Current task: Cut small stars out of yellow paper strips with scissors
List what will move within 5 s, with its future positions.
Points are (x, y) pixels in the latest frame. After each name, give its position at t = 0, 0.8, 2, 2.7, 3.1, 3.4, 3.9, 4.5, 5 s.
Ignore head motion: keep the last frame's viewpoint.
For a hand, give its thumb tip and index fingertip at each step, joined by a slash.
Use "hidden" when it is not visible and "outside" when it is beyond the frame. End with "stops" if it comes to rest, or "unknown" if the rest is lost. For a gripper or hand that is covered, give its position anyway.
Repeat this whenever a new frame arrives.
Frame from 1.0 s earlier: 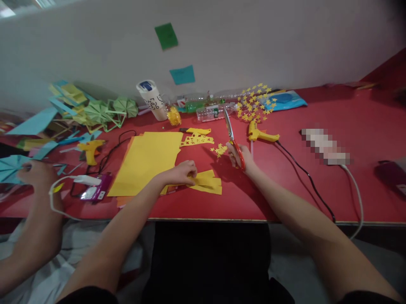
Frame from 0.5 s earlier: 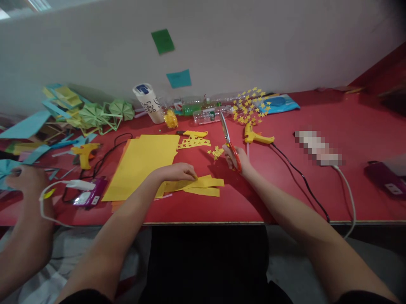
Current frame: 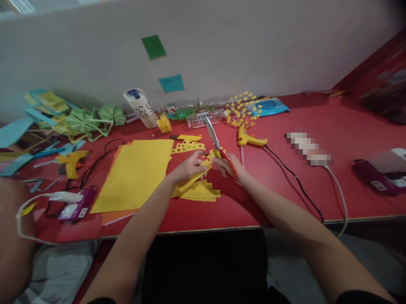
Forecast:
red-handled scissors: (220, 149) (218, 152) (216, 155) (208, 166) (207, 169) stops
yellow paper strip: (193, 178) (195, 175) (192, 170) (170, 159) (169, 161) stops
left hand: (208, 168)/(208, 157) (208, 168)/(211, 170) (208, 167)/(209, 175) (179, 150)/(185, 155) (178, 149)/(183, 159) stops
right hand: (209, 159)/(219, 163) (210, 163)/(215, 164) (206, 166)/(217, 170) (200, 174)/(214, 175) (198, 178)/(214, 178) (197, 178)/(212, 180) stops

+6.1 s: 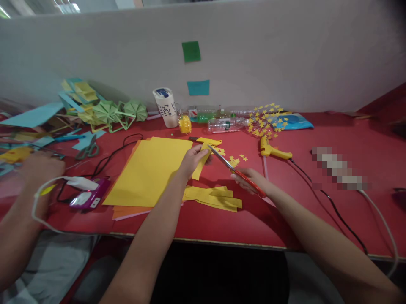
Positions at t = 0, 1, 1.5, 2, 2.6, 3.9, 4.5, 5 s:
yellow paper strip: (201, 163) (201, 158) (201, 158) (200, 162) (206, 166) (213, 166) (213, 166) (208, 164)
right hand: (227, 177)/(239, 181) (225, 178)/(236, 183) (226, 178)/(236, 183) (226, 176)/(237, 181) (228, 175)/(237, 184) (225, 177)/(232, 189) stops

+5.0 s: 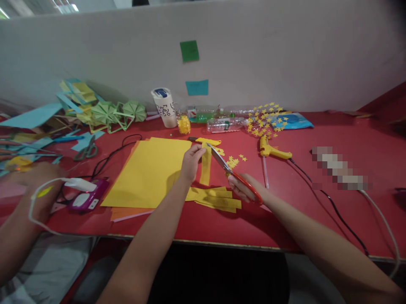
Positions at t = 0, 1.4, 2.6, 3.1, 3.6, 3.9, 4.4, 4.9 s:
yellow paper strip: (206, 165) (201, 155) (201, 154) (213, 142) (197, 146) (188, 149) (184, 143) (185, 145)
left hand: (206, 149)/(203, 155) (204, 146)/(202, 150) (205, 150)/(201, 154) (208, 149)/(211, 155) (205, 145)/(207, 152) stops

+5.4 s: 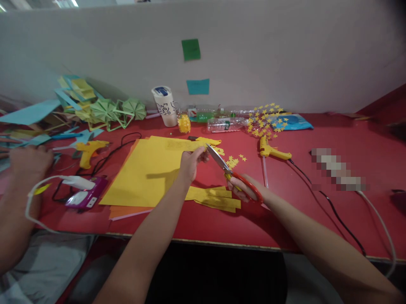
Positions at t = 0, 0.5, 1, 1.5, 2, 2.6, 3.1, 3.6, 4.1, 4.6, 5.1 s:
yellow paper strip: (185, 144) (186, 145) (186, 145) (186, 145) (185, 145) (185, 148) (189, 159) (187, 158) (188, 158) (187, 159) (187, 153)

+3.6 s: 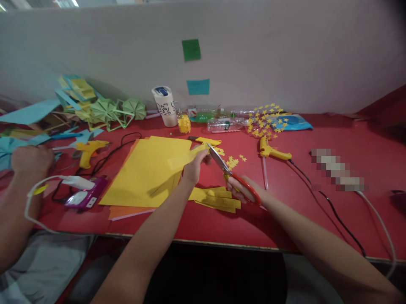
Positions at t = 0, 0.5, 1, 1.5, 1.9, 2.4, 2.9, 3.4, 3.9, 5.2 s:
yellow paper strip: (187, 158) (188, 159) (187, 159) (187, 154) (184, 136) (191, 131) (193, 131) (192, 131) (194, 130) (198, 134)
left hand: (205, 150)/(208, 156) (207, 149)/(210, 158) (206, 149)/(210, 158) (204, 149)/(207, 155) (201, 146)/(200, 149) (201, 147)/(202, 148) (201, 147)/(201, 149) stops

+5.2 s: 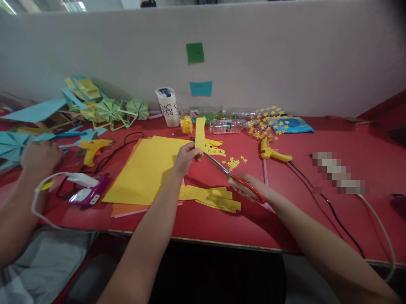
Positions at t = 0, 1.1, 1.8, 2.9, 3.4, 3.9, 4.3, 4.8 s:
yellow paper strip: (200, 134) (189, 138) (189, 140) (207, 128) (216, 137) (215, 142) stops

